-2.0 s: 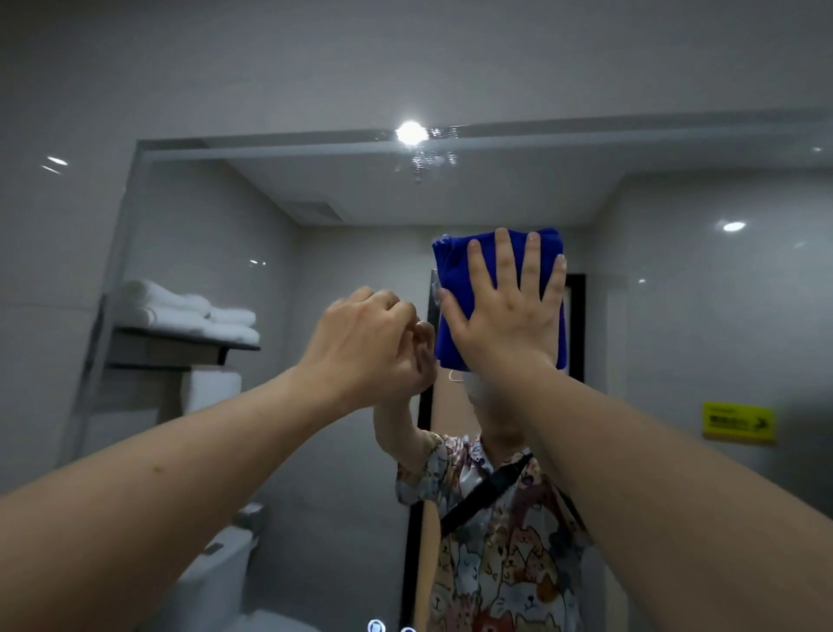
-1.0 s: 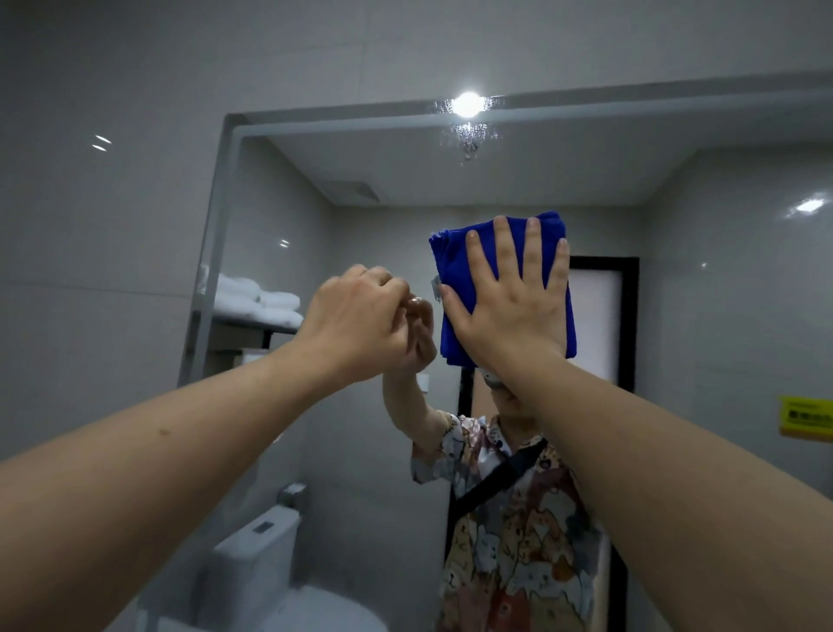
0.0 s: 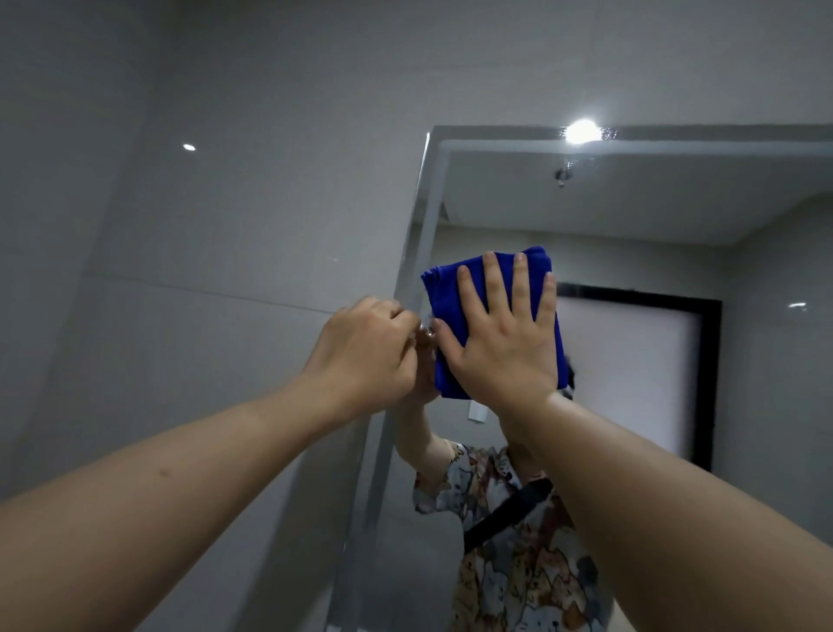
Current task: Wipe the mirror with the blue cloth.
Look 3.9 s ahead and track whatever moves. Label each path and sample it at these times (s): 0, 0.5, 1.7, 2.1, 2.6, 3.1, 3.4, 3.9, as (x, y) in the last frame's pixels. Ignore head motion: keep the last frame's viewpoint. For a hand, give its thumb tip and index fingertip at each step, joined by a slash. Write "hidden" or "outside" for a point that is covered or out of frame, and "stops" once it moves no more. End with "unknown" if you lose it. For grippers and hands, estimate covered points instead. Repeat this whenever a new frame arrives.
blue cloth: (496, 322) (461, 302) (465, 188) (515, 185) (597, 194) (775, 204) (805, 203) (831, 209)
left hand: (415, 333)/(414, 328) (378, 310)/(385, 307) (398, 228)/(399, 223) (423, 223)/(422, 217) (518, 228)/(511, 222) (729, 269)/(696, 260) outside/(793, 280) (825, 290)/(792, 290)
right hand: (440, 317)/(472, 270) (408, 295)/(441, 250) (417, 173)/(449, 138) (468, 165)/(504, 130) (550, 173)/(585, 132) (728, 183)/(758, 136) (754, 186)/(783, 138) (777, 189)/(809, 138)

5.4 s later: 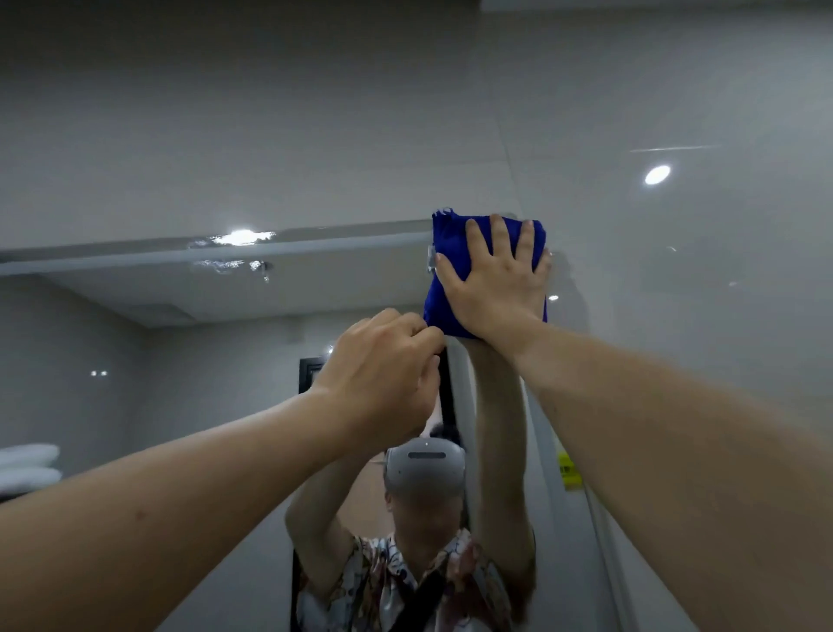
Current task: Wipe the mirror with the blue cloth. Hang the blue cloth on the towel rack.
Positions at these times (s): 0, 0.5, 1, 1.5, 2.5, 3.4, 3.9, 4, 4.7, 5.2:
blue cloth: (487, 275) (517, 379) (573, 627) outside hidden hidden hidden hidden hidden hidden
left hand: (434, 353)/(433, 358) (444, 373)/(442, 377) (439, 558)/(439, 549) outside unknown
right hand: (443, 254)/(476, 223) (472, 364)/(504, 319) (540, 612)/(542, 531) outside unknown

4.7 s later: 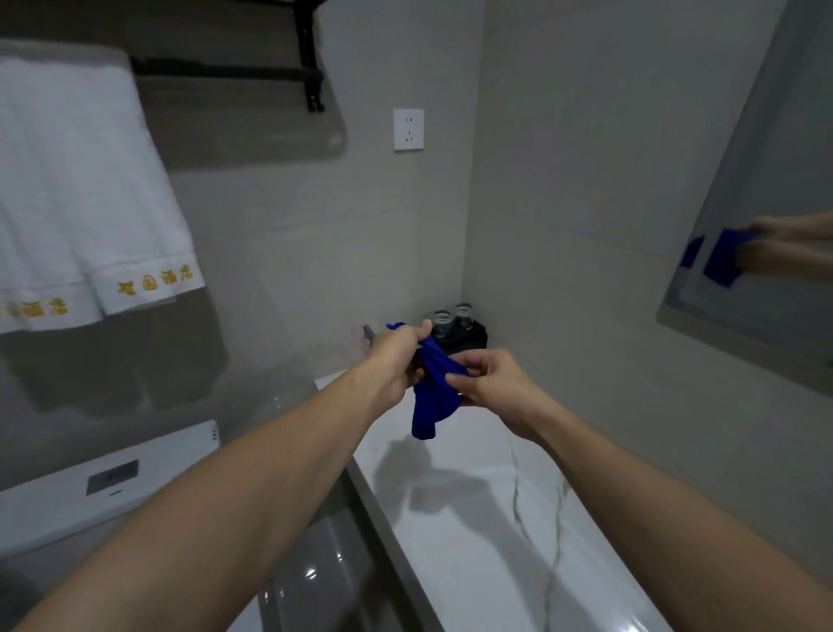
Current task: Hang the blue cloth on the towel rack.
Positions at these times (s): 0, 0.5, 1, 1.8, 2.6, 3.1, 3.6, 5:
blue cloth: (432, 379) (431, 396) (441, 406) (419, 411) (401, 392) (379, 376) (386, 393) (412, 408)
left hand: (432, 324)/(427, 337) (427, 345)/(427, 358) (407, 339)/(415, 334) (396, 351)/(391, 331) (417, 343)/(404, 323) (379, 326)/(378, 310) (335, 348)/(353, 331) (399, 324)/(409, 322)
right hand: (447, 383)/(440, 370) (454, 333)/(442, 337) (455, 319)/(454, 328) (452, 303)/(452, 308) (409, 314)/(414, 306) (403, 311)/(401, 290) (426, 319)/(405, 293) (405, 308)/(400, 309)

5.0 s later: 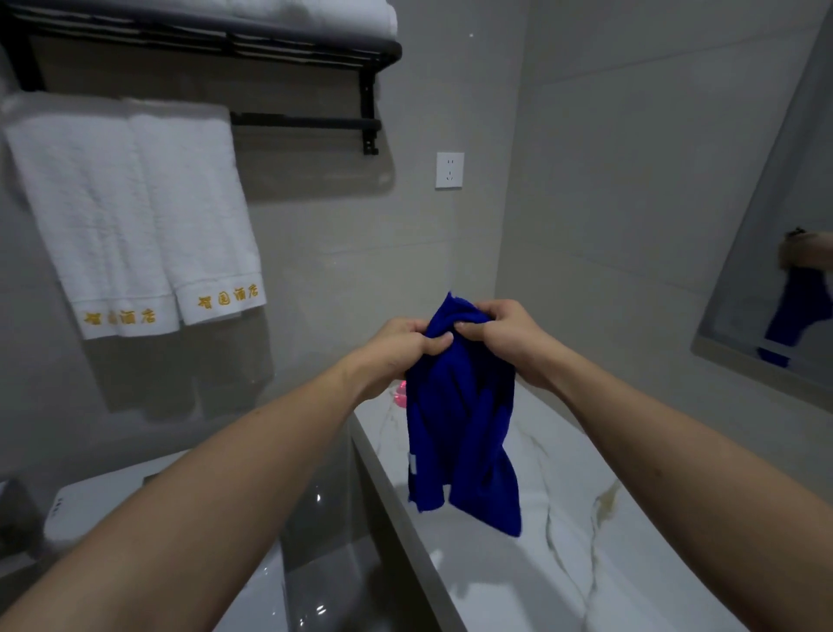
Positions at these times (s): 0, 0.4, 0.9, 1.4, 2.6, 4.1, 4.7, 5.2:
blue cloth: (461, 416) (456, 392) (462, 404) (478, 430) (324, 275) (315, 174) stops
left hand: (452, 339)/(460, 337) (464, 304)/(471, 308) (411, 349)/(403, 325) (488, 350)/(493, 341) (265, 206)/(269, 198) (239, 102)/(249, 115) (272, 102)/(256, 130) (273, 102)/(256, 128)
right hand: (457, 324)/(451, 326) (487, 428)/(487, 407) (496, 340)/(490, 346) (484, 330)/(490, 337) (360, 212)/(362, 222) (334, 100)/(345, 123) (352, 119)/(353, 122) (375, 130)/(361, 130)

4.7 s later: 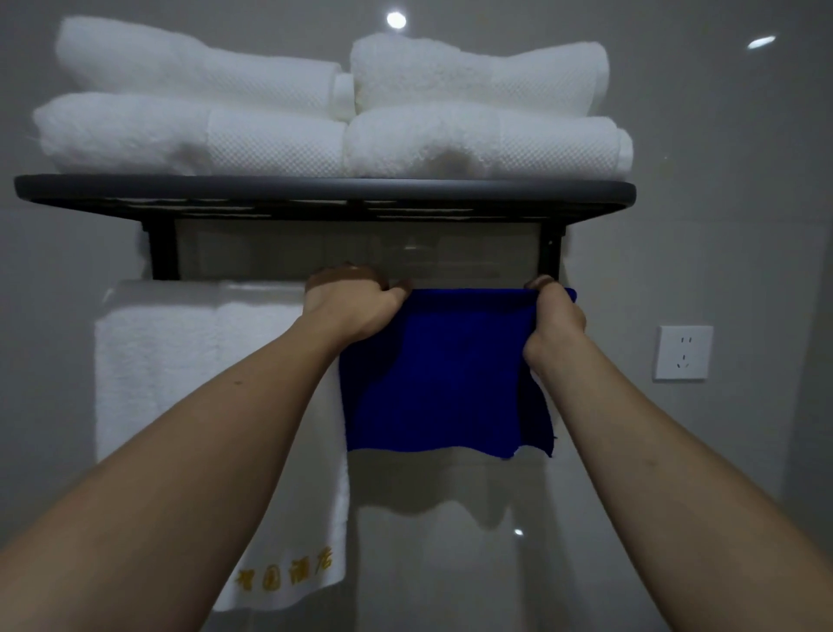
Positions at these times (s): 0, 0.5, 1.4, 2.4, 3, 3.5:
blue cloth: (445, 370) (448, 367) (463, 361) (460, 357) (467, 347) (463, 346)
left hand: (406, 275)/(380, 309) (408, 274)/(382, 305) (399, 358)/(405, 336) (363, 371)/(371, 353) (388, 349)/(383, 351) (372, 383)/(367, 374)
right hand: (525, 291)/(526, 295) (562, 308)/(538, 306) (527, 350)/(531, 338) (540, 376)/(538, 356) (604, 333)/(567, 350) (557, 378)/(580, 365)

